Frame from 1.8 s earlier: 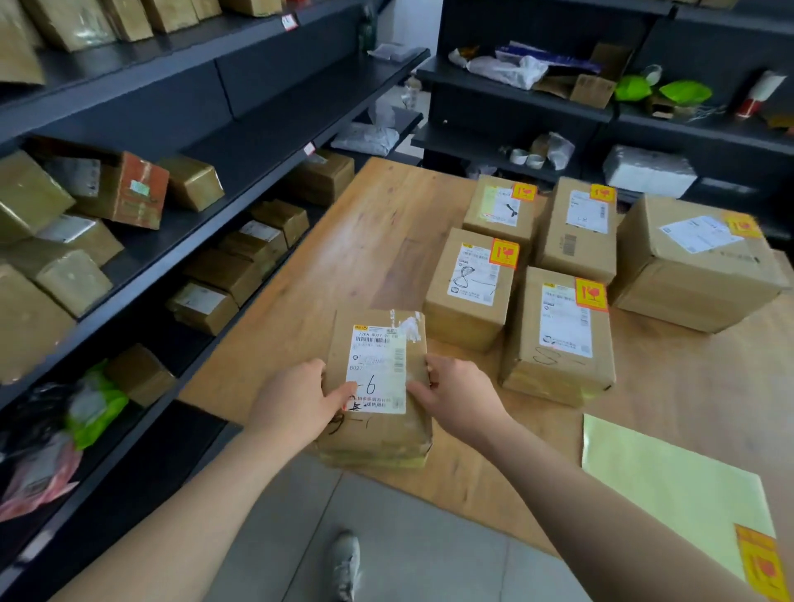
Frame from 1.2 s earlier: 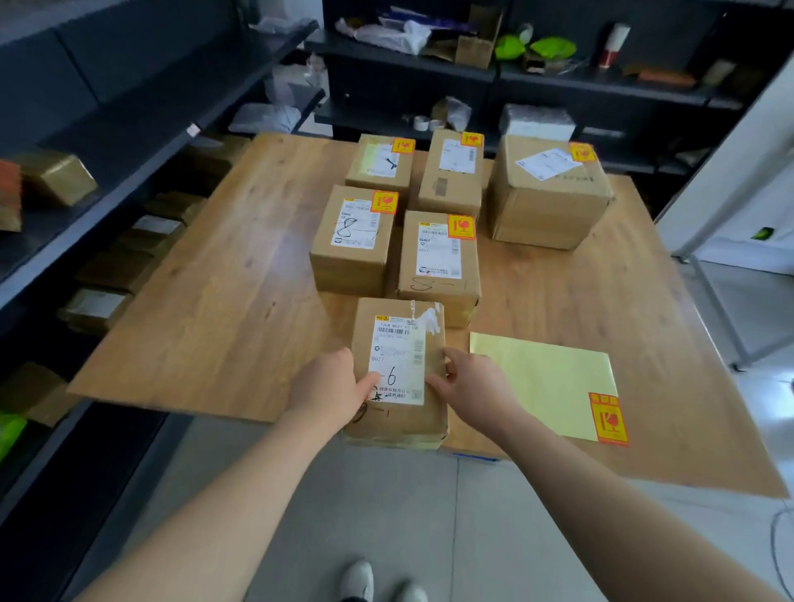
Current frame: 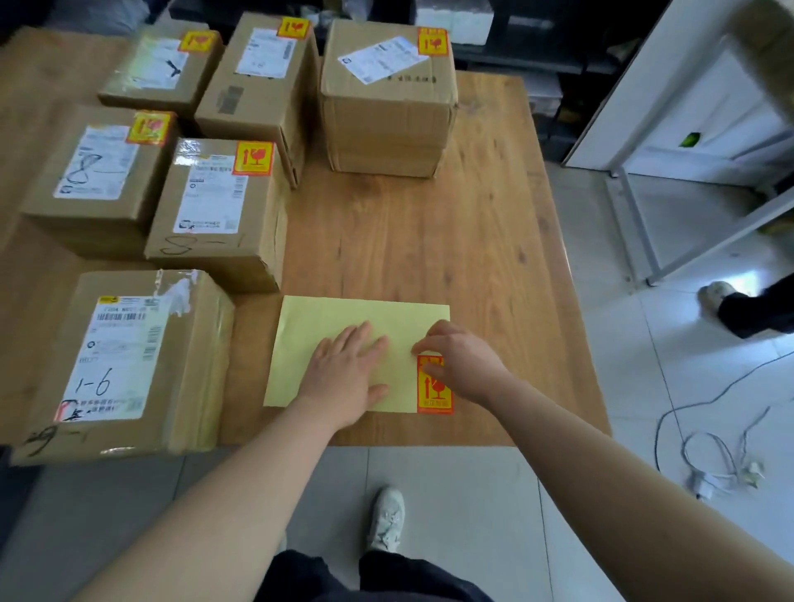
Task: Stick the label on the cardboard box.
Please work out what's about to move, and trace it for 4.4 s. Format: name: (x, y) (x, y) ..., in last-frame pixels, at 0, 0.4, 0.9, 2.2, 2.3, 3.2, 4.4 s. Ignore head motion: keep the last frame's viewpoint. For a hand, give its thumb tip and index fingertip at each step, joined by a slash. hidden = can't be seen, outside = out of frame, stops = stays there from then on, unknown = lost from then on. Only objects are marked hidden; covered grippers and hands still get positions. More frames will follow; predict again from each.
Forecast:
red and yellow fragile sticker: (434, 385) (434, 385) (434, 385) (434, 386) (435, 387) (435, 387) (412, 325)
left hand: (390, 378)/(388, 329) (391, 380)/(387, 327) (391, 383)/(387, 329) (396, 384)/(388, 329) (395, 385)/(389, 329) (398, 387)/(387, 329) (403, 313)/(396, 317)
right hand: (422, 359)/(411, 347) (425, 364)/(416, 349) (428, 368)/(423, 364) (419, 349)/(414, 345) (417, 349)/(414, 348) (422, 349)/(419, 351) (417, 279)/(412, 277)

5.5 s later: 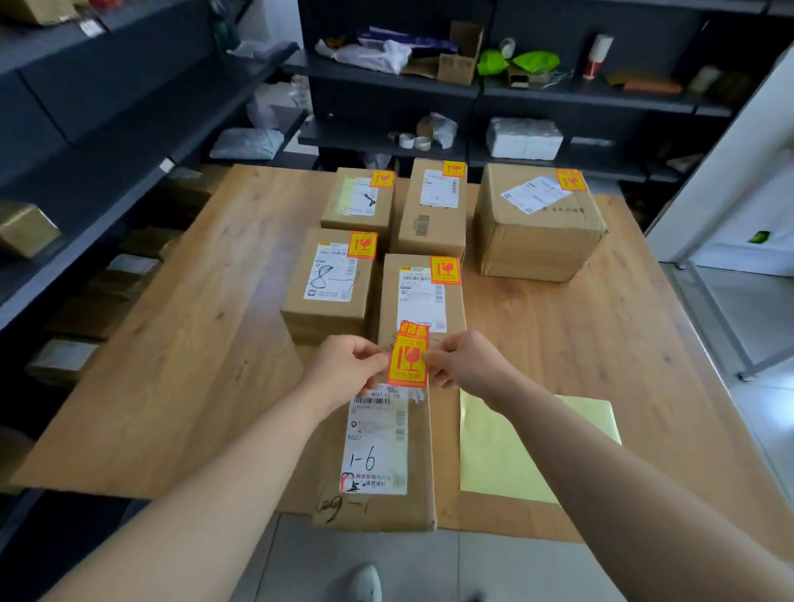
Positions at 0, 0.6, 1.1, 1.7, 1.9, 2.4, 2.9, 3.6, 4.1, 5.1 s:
cardboard box marked 1-6: (377, 444) (377, 444) (377, 444) (377, 444) (377, 444) (377, 444) (377, 444) (377, 444) (377, 444) (336, 461)
red and yellow fragile sticker: (409, 355) (411, 378) (412, 379) (411, 379) (410, 379) (398, 397) (394, 399) (394, 408) (392, 406) (360, 396)
left hand: (387, 353)/(387, 360) (399, 373)/(392, 384) (400, 379)/(391, 386) (400, 378)/(388, 388) (397, 379)/(387, 382) (382, 377)/(364, 380) (383, 400)/(389, 380) (384, 383)/(383, 372) (385, 413)/(381, 372) (304, 447)/(280, 474)
right hand: (426, 355)/(428, 370) (430, 374)/(431, 393) (427, 375)/(432, 394) (426, 381)/(437, 394) (421, 382)/(432, 391) (406, 402)/(405, 399) (401, 401)/(396, 380) (411, 383)/(413, 392) (395, 413)/(412, 372) (381, 438)/(395, 458)

